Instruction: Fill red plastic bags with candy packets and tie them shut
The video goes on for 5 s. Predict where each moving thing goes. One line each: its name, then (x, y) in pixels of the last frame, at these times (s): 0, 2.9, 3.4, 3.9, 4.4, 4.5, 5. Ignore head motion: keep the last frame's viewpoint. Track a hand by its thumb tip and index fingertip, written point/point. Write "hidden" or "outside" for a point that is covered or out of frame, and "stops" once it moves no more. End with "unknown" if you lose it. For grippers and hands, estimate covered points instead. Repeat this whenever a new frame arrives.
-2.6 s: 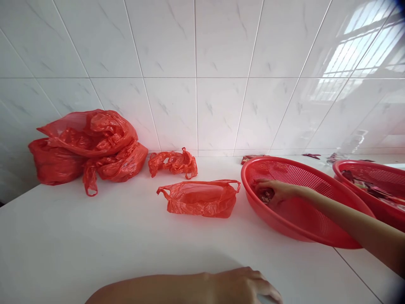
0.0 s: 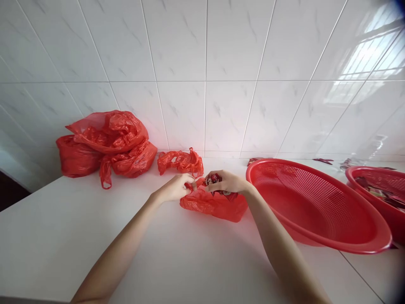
red plastic bag: (214, 203) (215, 212) (212, 209) (214, 202) stops
handful of red candy packets: (216, 182) (212, 207) (216, 202) (220, 195) stops
left hand: (190, 190)/(195, 193) (207, 229)/(192, 227) (211, 212)/(205, 213) (215, 207)/(216, 206) (216, 191)/(214, 199) (214, 190)/(214, 196) (217, 192)/(214, 199)
right hand: (206, 191)/(208, 186) (222, 215)/(222, 201) (227, 204)/(224, 203) (230, 191)/(227, 196) (231, 189)/(229, 194) (229, 190)/(228, 194) (220, 201)/(222, 204)

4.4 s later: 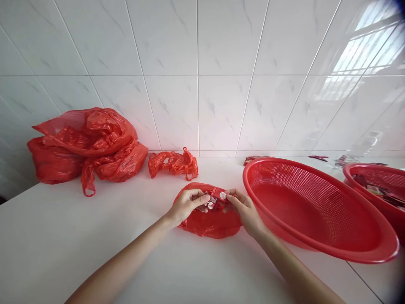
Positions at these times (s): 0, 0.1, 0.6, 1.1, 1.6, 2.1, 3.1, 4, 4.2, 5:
handful of red candy packets: (214, 200) (213, 201) (212, 204) (212, 203) (213, 200) (213, 201) (211, 208) (213, 205) (214, 202) (216, 201)
left hand: (210, 198)/(209, 205) (209, 196)/(209, 203) (212, 199)/(209, 206) (211, 195)/(203, 206) (211, 199)/(209, 198) (211, 200)/(211, 188) (204, 215)/(217, 201) (208, 201)/(212, 188) (210, 201)/(212, 188) (212, 203)/(213, 192)
right hand: (227, 194)/(226, 199) (225, 195)/(224, 199) (215, 210)/(217, 211) (218, 209)/(224, 216) (224, 209)/(221, 196) (223, 203)/(225, 208) (213, 218)/(214, 216) (221, 207)/(225, 212) (224, 204)/(227, 207) (227, 200)/(227, 210)

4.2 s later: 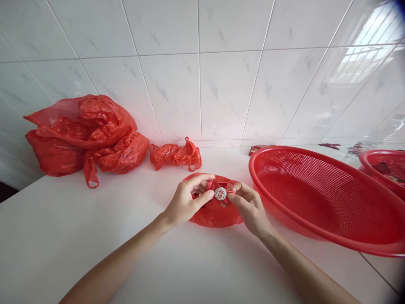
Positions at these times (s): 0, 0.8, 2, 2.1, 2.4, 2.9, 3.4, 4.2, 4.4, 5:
handful of red candy packets: (219, 193) (221, 189) (216, 200) (216, 201) (218, 204) (217, 204) (218, 205) (220, 198) (218, 197) (221, 200)
left hand: (214, 191)/(216, 178) (216, 194)/(217, 182) (222, 205)/(221, 186) (221, 205)/(221, 188) (221, 204)/(223, 192) (222, 207)/(227, 198) (225, 211)/(226, 197) (211, 196)/(215, 199) (208, 189)/(214, 183) (214, 196)/(214, 188)
right hand: (230, 194)/(233, 198) (232, 191)/(232, 201) (231, 192)/(232, 205) (231, 193)/(232, 205) (230, 194)/(232, 207) (228, 199)/(235, 214) (230, 199)/(233, 213) (238, 201)/(233, 204) stops

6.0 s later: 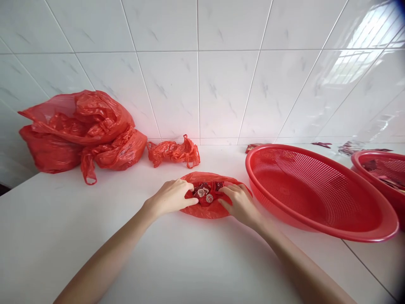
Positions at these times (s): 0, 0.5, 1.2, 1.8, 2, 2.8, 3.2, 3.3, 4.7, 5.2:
red plastic bag: (209, 200) (198, 189) (190, 191) hidden hidden (202, 194) (198, 173) (204, 171) (218, 186) (224, 182)
handful of red candy packets: (206, 193) (206, 193) (206, 193) (206, 202) (206, 205) hidden hidden hidden hidden hidden
left hand: (196, 197)/(193, 198) (163, 163)/(175, 158) (165, 164)/(177, 158) (166, 153)/(168, 141) (205, 156)/(202, 134) (201, 130)/(199, 124) (193, 136)/(190, 118) (194, 140)/(192, 119) (211, 161)/(217, 157) (212, 158)/(217, 157)
right hand: (221, 197)/(218, 195) (222, 191)/(225, 192) (225, 180)/(218, 177) (250, 121)/(246, 119) (240, 129)/(231, 123) (199, 164)/(205, 166) (220, 135)/(213, 147) (225, 132)/(220, 147) (219, 137)/(212, 150) (220, 142)/(214, 152)

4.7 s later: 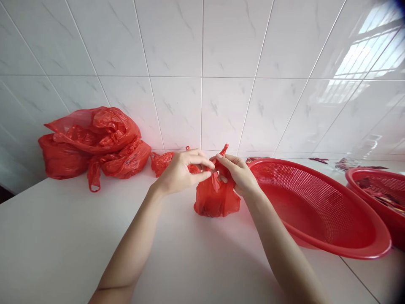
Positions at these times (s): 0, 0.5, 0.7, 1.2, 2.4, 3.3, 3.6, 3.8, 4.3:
red plastic bag: (216, 194) (219, 194) (219, 194) (214, 192) (204, 188) (218, 198) (227, 199) (218, 191) (203, 184)
left hand: (212, 174)/(217, 170) (212, 171)/(217, 170) (217, 162)/(223, 155) (216, 158)/(222, 160) (187, 158)/(185, 156) (219, 166)/(222, 157) unknown
right hand: (219, 153)/(213, 164) (220, 157)/(215, 166) (218, 160)/(214, 167) (220, 156)/(219, 165) (223, 193)/(220, 198) (215, 163)/(221, 173) (223, 157)/(226, 164) (219, 172)/(224, 168) (214, 180)/(220, 185)

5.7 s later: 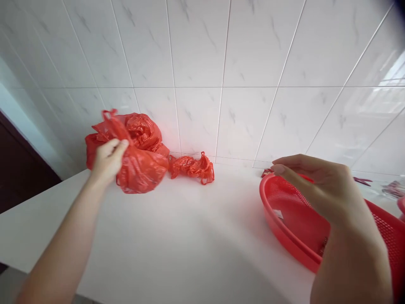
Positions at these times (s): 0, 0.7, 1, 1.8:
red plastic bag: (132, 162) (77, 184) (43, 197) (43, 197)
crumpled red plastic bag: (182, 166) (182, 166) (182, 166) (177, 136)
right hand: (275, 169)/(275, 168) (294, 171)/(296, 169) (281, 172)/(280, 172) (245, 182)/(241, 175)

